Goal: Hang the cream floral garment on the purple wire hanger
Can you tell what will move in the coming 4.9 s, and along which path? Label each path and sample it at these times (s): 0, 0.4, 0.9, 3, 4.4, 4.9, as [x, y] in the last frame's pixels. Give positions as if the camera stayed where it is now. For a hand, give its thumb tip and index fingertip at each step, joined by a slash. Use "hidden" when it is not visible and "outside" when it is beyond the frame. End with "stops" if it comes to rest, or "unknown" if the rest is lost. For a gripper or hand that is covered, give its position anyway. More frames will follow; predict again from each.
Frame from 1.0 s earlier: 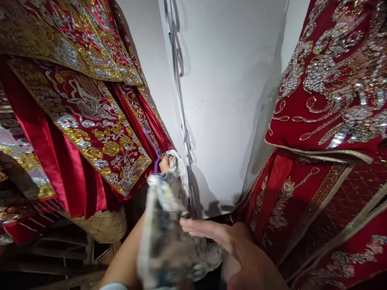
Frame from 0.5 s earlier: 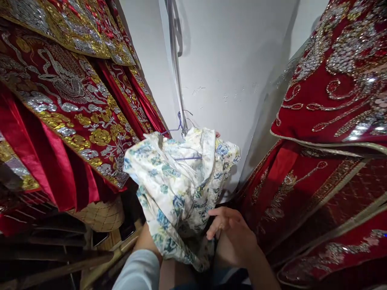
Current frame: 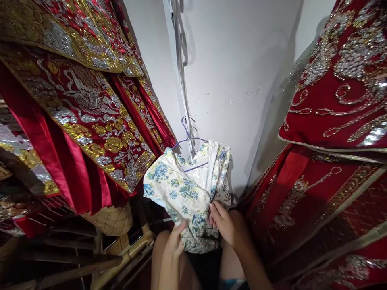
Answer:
cream floral garment: [190, 196] [186, 192] [196, 183] [200, 186] [213, 237] [187, 207]
right hand: [210, 204]/[211, 214] [206, 208]/[209, 220] [204, 202]/[204, 212] [201, 200]/[201, 207] [210, 206]/[212, 204] [203, 161]/[202, 162]

